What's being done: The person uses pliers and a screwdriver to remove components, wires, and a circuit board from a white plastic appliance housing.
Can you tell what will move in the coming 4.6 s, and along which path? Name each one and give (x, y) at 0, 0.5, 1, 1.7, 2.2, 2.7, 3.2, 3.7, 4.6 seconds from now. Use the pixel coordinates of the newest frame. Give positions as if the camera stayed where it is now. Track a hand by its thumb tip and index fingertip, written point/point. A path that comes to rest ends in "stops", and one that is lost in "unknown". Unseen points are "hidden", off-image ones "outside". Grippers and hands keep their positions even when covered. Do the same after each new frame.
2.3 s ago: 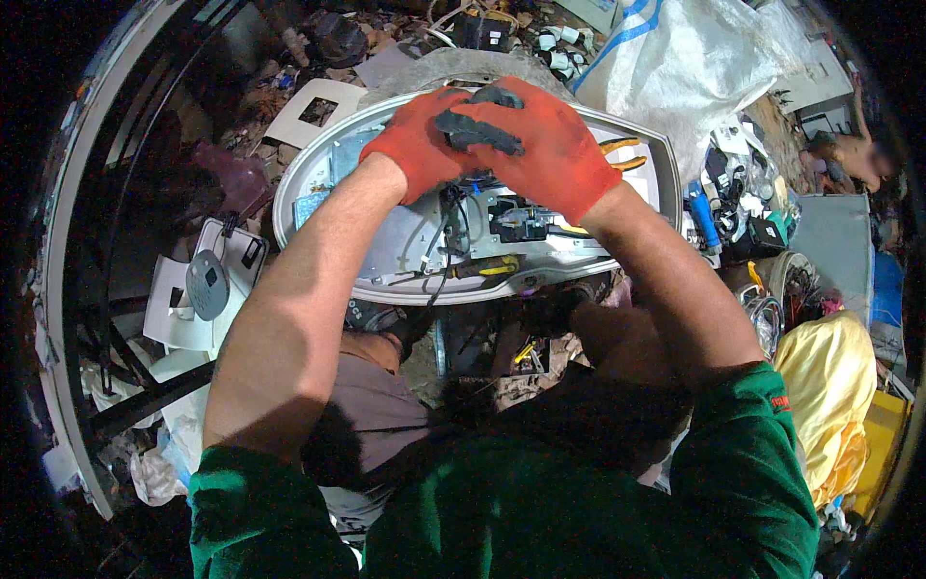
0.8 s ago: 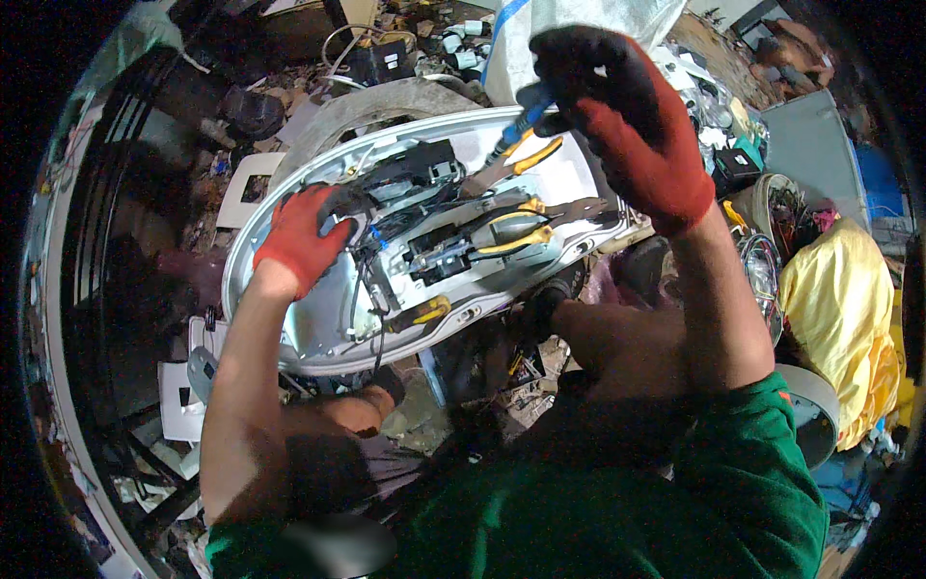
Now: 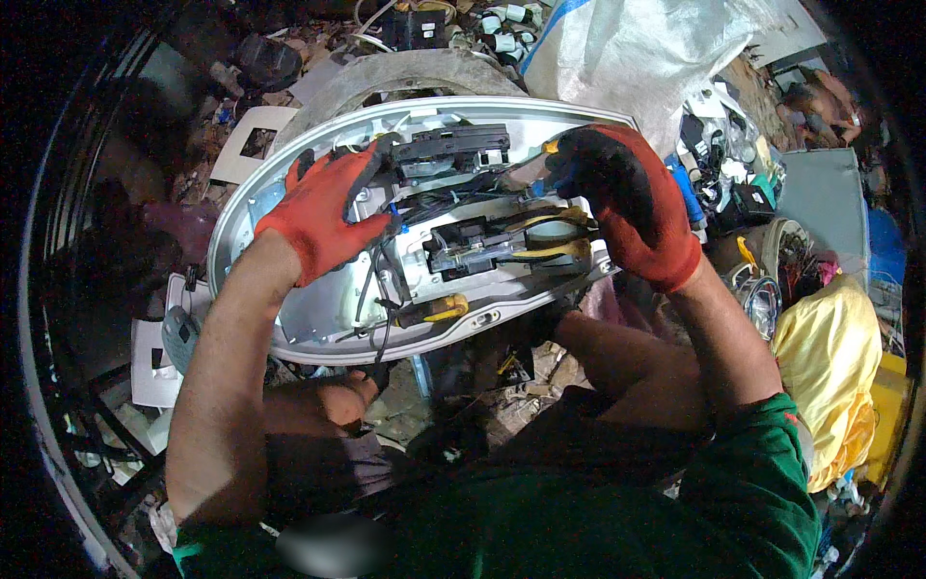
blue-handled screwdriver: (535, 188) (534, 200) (532, 207) hidden hidden (562, 180) (561, 185) (560, 190) (610, 193)
left hand: (379, 222)/(371, 146) (379, 221)/(368, 148) (375, 199)/(367, 128) (521, 184)/(531, 121) (522, 203)/(523, 168) (530, 195)/(520, 155) (525, 183)/(504, 158) (534, 193)/(515, 162) (354, 269)/(348, 207)
right hand: (602, 208)/(585, 141) (589, 222)/(568, 168) (574, 214)/(553, 169) (565, 185)/(552, 140) (563, 212)/(535, 167) (570, 198)/(560, 144) (562, 176)/(568, 130) (574, 201)/(555, 149) (674, 216)/(664, 163)

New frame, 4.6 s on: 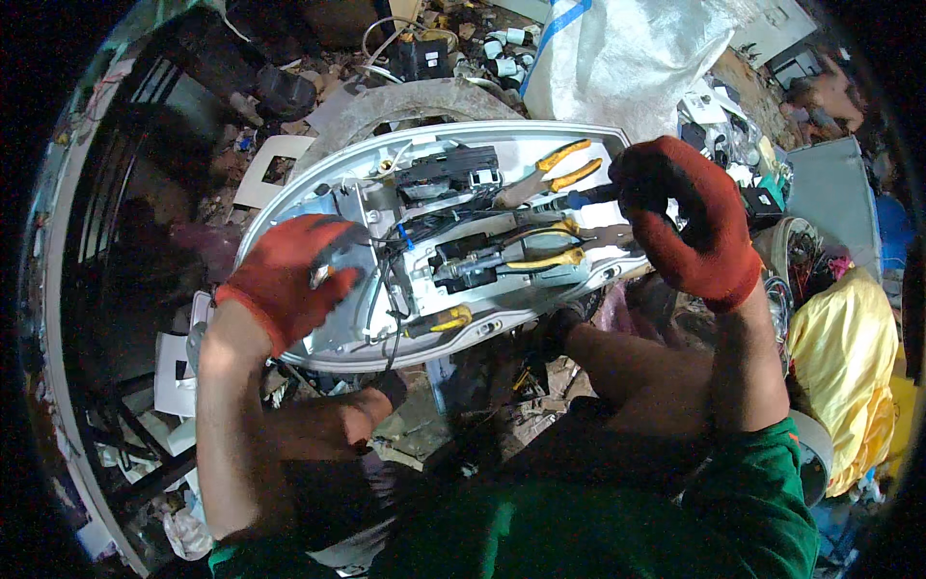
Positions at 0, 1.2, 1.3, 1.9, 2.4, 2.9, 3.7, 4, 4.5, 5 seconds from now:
blue-handled screwdriver: (586, 197) (493, 234) (496, 216) (492, 208) (423, 238) (419, 234) (366, 240) (348, 242) hidden hidden
left hand: (364, 277)/(358, 223) (403, 309)/(386, 227) (405, 306)/(385, 226) (398, 230)/(386, 197) (384, 209)/(380, 183) (386, 211)/(382, 189) (389, 210)/(382, 183) (386, 243)/(386, 208) (378, 262)/(384, 227) (409, 244)/(409, 207)
right hand: (649, 212)/(634, 163) (561, 275)/(541, 208) (572, 252)/(561, 179) (564, 231)/(544, 151) (456, 253)/(426, 208) (454, 247)/(426, 195) (415, 266)/(375, 233) (392, 247)/(354, 207) (385, 263)/(346, 238) (418, 243)/(387, 218)

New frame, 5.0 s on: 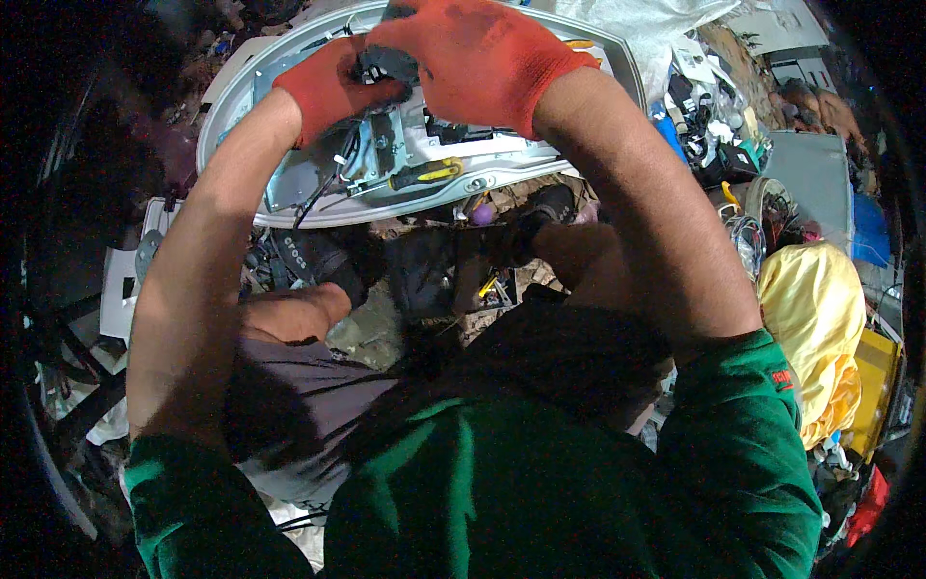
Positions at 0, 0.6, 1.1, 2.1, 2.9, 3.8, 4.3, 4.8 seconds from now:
blue-handled screwdriver: hidden hidden (422, 50) (561, 8) (549, 44) (586, 14) outside hidden
yellow-and-black snips and pliers: (534, 119) (534, 119) (534, 119) (534, 119) (534, 119) (534, 119) (559, 70) (595, 5)
left hand: (401, 92)/(404, 61) (386, 100)/(387, 73) (385, 90)/(388, 64) (425, 64)/(415, 47) (430, 112)/(418, 91) (357, 79)/(361, 44) (591, 147)/(611, 94) outside
right hand: (424, 67)/(393, 44) (412, 59)/(403, 25) (455, 39)/outside (637, 7)/outside (603, 50)/outside (665, 14)/(636, 11) (722, 17)/outside (814, 64)/(789, 33)

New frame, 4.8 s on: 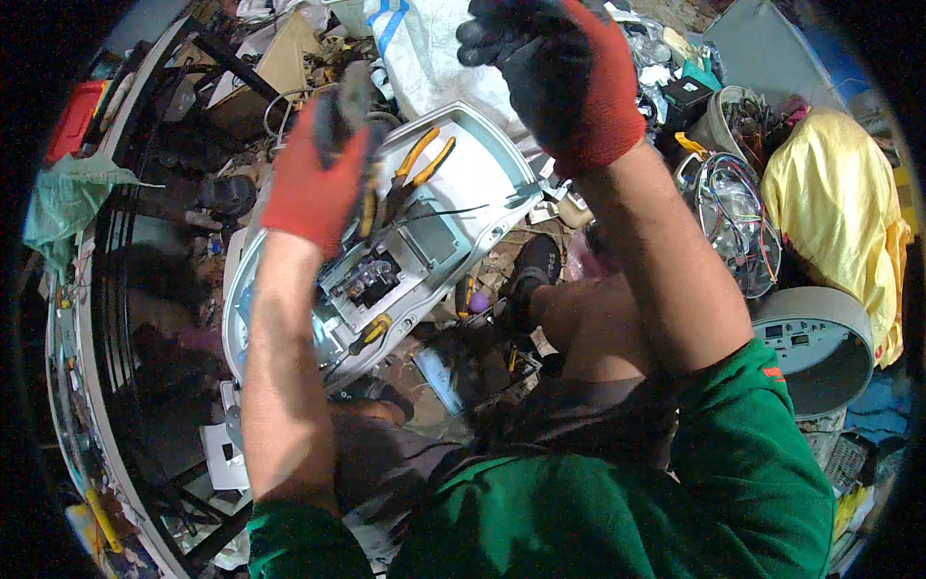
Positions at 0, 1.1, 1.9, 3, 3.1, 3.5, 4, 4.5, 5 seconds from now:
blue-handled screwdriver: hidden (396, 154) (407, 191) stops
yellow-and-black snips and pliers: (362, 159) (257, 304) stops
short black USB cable: (451, 211) (451, 211) (410, 220) (418, 192) (418, 193) (409, 206) (403, 229) (386, 225) (373, 229)
left hand: (365, 131)/(339, 102) (356, 244)/(371, 237) (355, 302)/(343, 269) (438, 295)/(450, 264) (443, 301)/(458, 274) (439, 303)/(444, 288) (433, 308)/(436, 293) (397, 294)/(398, 276) (381, 284)/(389, 264)
right hand: outside (432, 101)/(422, 107) (423, 219)/(409, 209) (369, 62)/(369, 70) (370, 68)/(366, 79) (331, 111)/(308, 115) (305, 166)/(293, 152) (322, 175)/(293, 151) (326, 203)/(283, 178)

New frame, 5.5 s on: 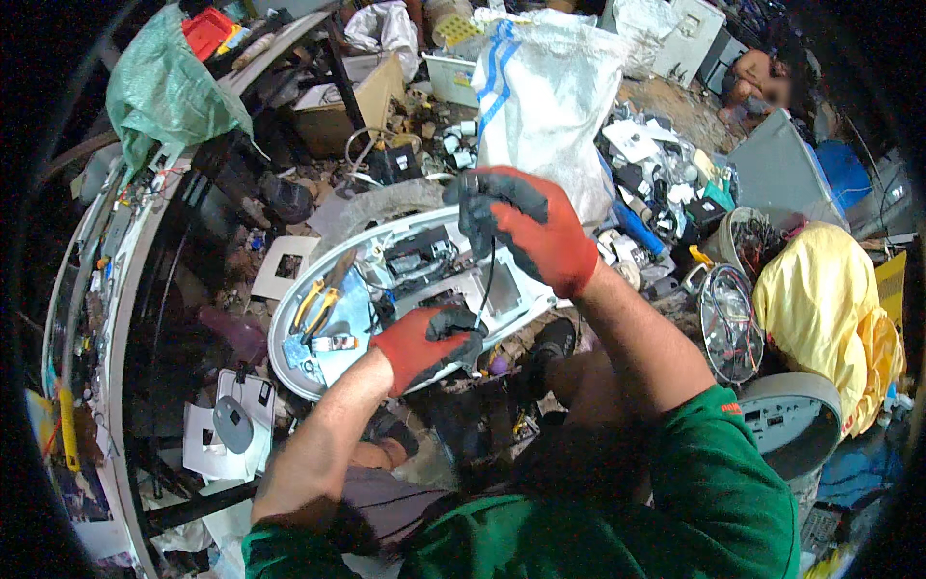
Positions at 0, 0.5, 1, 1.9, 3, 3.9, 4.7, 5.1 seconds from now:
blue-handled screwdriver: (493, 249) (493, 249) (493, 249) (493, 249) (493, 249) (493, 249) (501, 223) hidden
short black USB cable: (491, 268) (490, 266) (482, 256) (669, 272) hidden hidden hidden hidden
left hand: (465, 342)/(471, 325) (459, 337)/(484, 325) (460, 346)/(461, 340) (555, 382)/(557, 353) (83, 289)/(88, 285) (154, 206)/(141, 181) (387, 314)/(381, 286) (369, 286)/(368, 272)
right hand: (487, 209)/(462, 187) (499, 166)/(483, 166) (500, 159)/(484, 158) (626, 331)/(610, 311) (484, 441)/(470, 406) (513, 261)/(500, 237) (529, 219)/(519, 214) (481, 243)/(465, 217)

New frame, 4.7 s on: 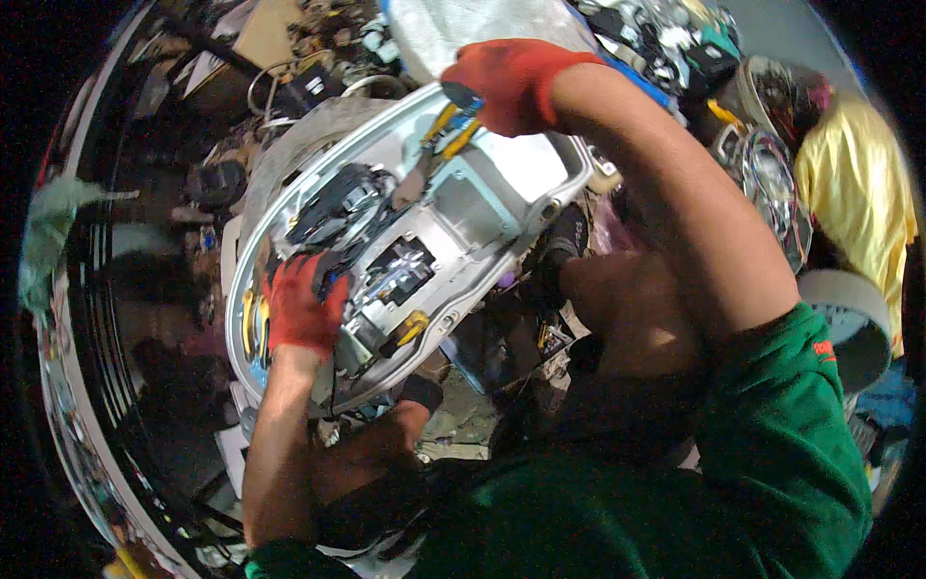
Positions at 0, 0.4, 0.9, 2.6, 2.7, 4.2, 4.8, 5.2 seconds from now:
blue-handled screwdriver: (451, 119) hidden hidden hidden hidden hidden (526, 137) (526, 137)
black cable bundle with blue ties: (362, 239) (362, 239) (365, 208) (482, 114) (488, 113) (416, 90) (452, 89) (440, 89)
black electronic module: (336, 207) (336, 207) hidden (354, 241) (358, 241) (379, 221) (372, 229) (372, 224)
left hand: (344, 286)/(324, 254) (306, 268)/(299, 249) (321, 198)/(323, 178) (347, 271)/(319, 221) (350, 273)/(320, 223) (354, 244)/(350, 193) (363, 255)/(348, 200) (361, 246)/(351, 197)
right hand: (490, 103)/(474, 99) (428, 158)/(396, 128) (407, 217)/(388, 158) (458, 141)/(470, 145) (464, 138)/(473, 146) (471, 141)/(473, 144) (455, 179)/(460, 178) (442, 193)/(446, 186)

